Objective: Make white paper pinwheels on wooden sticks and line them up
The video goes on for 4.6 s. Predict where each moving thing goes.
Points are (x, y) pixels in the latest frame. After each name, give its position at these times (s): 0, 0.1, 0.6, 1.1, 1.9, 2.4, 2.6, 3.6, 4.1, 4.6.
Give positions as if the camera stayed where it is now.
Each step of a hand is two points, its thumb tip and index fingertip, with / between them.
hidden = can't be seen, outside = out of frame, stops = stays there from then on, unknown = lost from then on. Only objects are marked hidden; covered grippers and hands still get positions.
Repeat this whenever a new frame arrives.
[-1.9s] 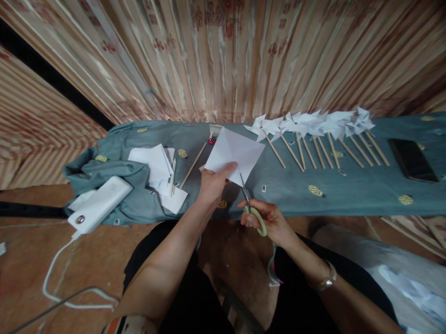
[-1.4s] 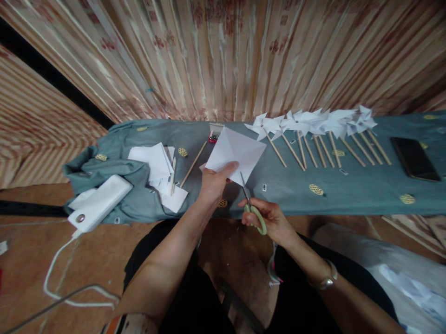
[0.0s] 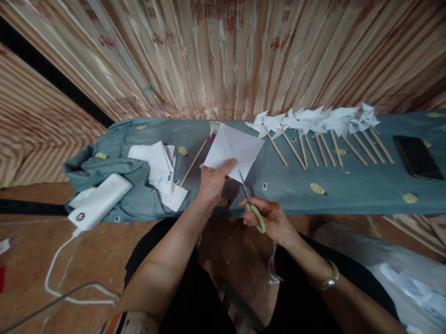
creased white paper square: (233, 151) (233, 151) (234, 152) (234, 152) (235, 152) (240, 157) (241, 158) (243, 159) stops
left hand: (238, 161)/(232, 158) (238, 161)/(232, 158) (238, 161)/(232, 158) (236, 164)/(233, 161) (237, 165)/(233, 163) (242, 170)/(237, 166) (242, 171)/(238, 167) (244, 173)/(240, 172) stops

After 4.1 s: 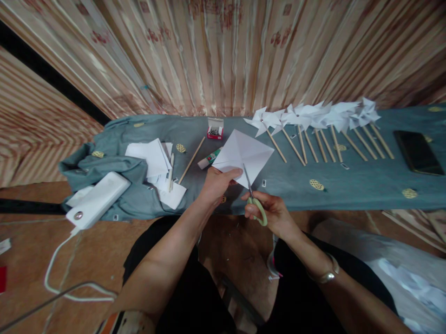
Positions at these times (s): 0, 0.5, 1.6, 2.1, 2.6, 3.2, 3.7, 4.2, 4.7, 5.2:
creased white paper square: (242, 157) (243, 158) (240, 157) (232, 154) (250, 168) (256, 189) (255, 174) (251, 168) (235, 159) (233, 152)
scissors with pale green handles: (252, 195) (252, 194) (251, 197) (258, 208) (299, 175) (284, 172) (289, 166) (284, 165) (265, 186) (250, 205)
left hand: (244, 170)/(238, 170) (244, 172)/(239, 171) (243, 170)/(238, 167) (236, 166)/(232, 157) (248, 178)/(243, 169) (246, 196)/(248, 194) (244, 180)/(241, 183) (248, 168)/(244, 168) (233, 155)/(230, 158) (228, 149)/(225, 150)
right hand: (244, 208)/(243, 202) (243, 208)/(244, 203) (244, 209)/(244, 206) (251, 222)/(250, 217) (291, 179)/(284, 179) (266, 188)/(269, 177) (270, 176)/(277, 177) (264, 172)/(269, 170) (260, 192)/(253, 189) (245, 217)/(238, 209)

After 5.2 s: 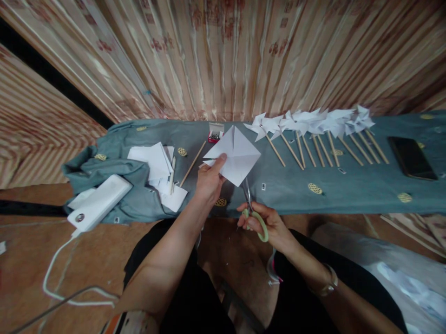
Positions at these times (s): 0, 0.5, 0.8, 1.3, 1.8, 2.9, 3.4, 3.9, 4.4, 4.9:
creased white paper square: (233, 156) (237, 156) (240, 158) (239, 158) (238, 157) (237, 157) (238, 157) (241, 161) stops
left hand: (229, 154)/(226, 154) (234, 154)/(231, 154) (236, 155)/(232, 156) (235, 154)/(232, 156) (234, 155)/(231, 156) (237, 158)/(232, 157) (237, 160)/(232, 158) (241, 164)/(235, 159) stops

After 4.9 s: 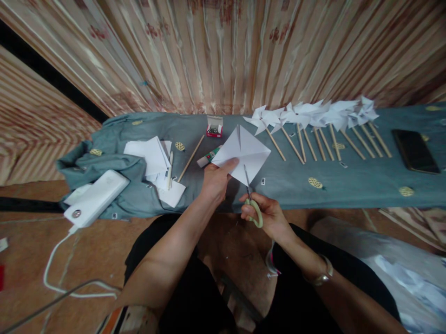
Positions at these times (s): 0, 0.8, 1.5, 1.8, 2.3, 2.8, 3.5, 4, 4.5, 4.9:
creased white paper square: (242, 156) (244, 157) (245, 159) (245, 160) (245, 160) (246, 160) (225, 152) (248, 183) (252, 166) (243, 155)
scissors with pale green handles: (250, 197) (252, 195) (252, 194) (252, 195) (251, 194) (251, 195) (256, 202) (283, 172) (283, 163) (273, 155)
left hand: (242, 160)/(236, 155) (242, 159)/(238, 156) (242, 159)/(238, 157) (242, 160)/(238, 158) (242, 160)/(238, 158) (242, 160)/(238, 158) (223, 152)/(219, 147) (247, 178)/(241, 178) (251, 168)/(252, 166) (247, 164)/(242, 160)
right hand: (241, 207)/(242, 203) (242, 205)/(243, 202) (242, 205)/(244, 203) (241, 205)/(244, 204) (241, 206)/(244, 204) (241, 205)/(243, 204) (250, 212)/(248, 209) (265, 183)/(269, 175) (263, 172)/(270, 166) (254, 161)/(260, 159)

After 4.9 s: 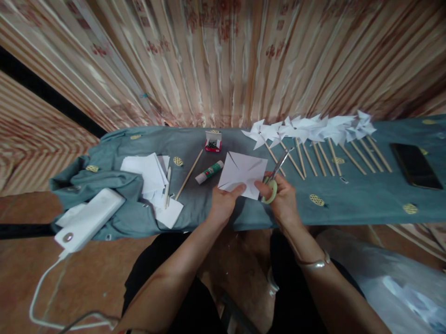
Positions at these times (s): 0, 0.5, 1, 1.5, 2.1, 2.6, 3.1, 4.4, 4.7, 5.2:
creased white paper square: (243, 174) (220, 165) (222, 165) (224, 166) (224, 165) (224, 165) (226, 167) (233, 171) (236, 172) (236, 173)
scissors with pale green handles: (273, 175) (249, 201) (247, 207) (247, 208) (246, 208) (246, 207) (247, 207) (249, 207) stops
left hand: (247, 185)/(242, 179) (225, 174)/(221, 171) (226, 174)/(222, 172) (228, 176)/(223, 175) (227, 176)/(223, 174) (227, 176)/(222, 175) (228, 178)/(225, 176) (235, 183)/(231, 179) stops
right hand: (254, 182)/(261, 178) (243, 213)/(240, 209) (241, 223)/(240, 220) (240, 224)/(241, 220) (240, 224)/(240, 219) (239, 225)/(239, 217) (239, 225)/(240, 217) (241, 220)/(241, 216) stops

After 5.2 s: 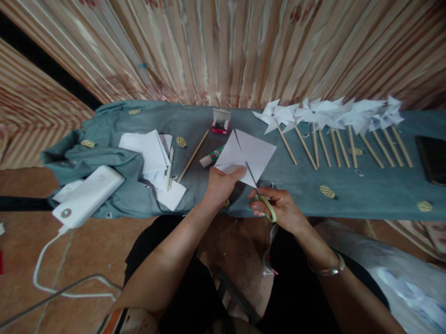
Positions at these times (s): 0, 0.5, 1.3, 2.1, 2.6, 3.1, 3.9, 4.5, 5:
creased white paper square: (245, 157) (246, 157) (246, 157) (245, 158) (258, 169) stops
scissors with pale green handles: (259, 192) (258, 192) (259, 192) (278, 198) (296, 183) (290, 177) (291, 175) (290, 177) (286, 177)
left hand: (247, 168)/(242, 165) (248, 168)/(243, 164) (248, 169)/(244, 165) (249, 169)/(243, 165) (255, 182)/(254, 178) (238, 178)/(234, 158) (280, 198)/(295, 185) (277, 196)/(287, 184) (246, 183)/(253, 178)
right hand: (250, 206)/(249, 202) (250, 207)/(249, 202) (250, 208)/(251, 203) (272, 205)/(275, 195) (293, 193)/(302, 188) (288, 181)/(294, 180) stops

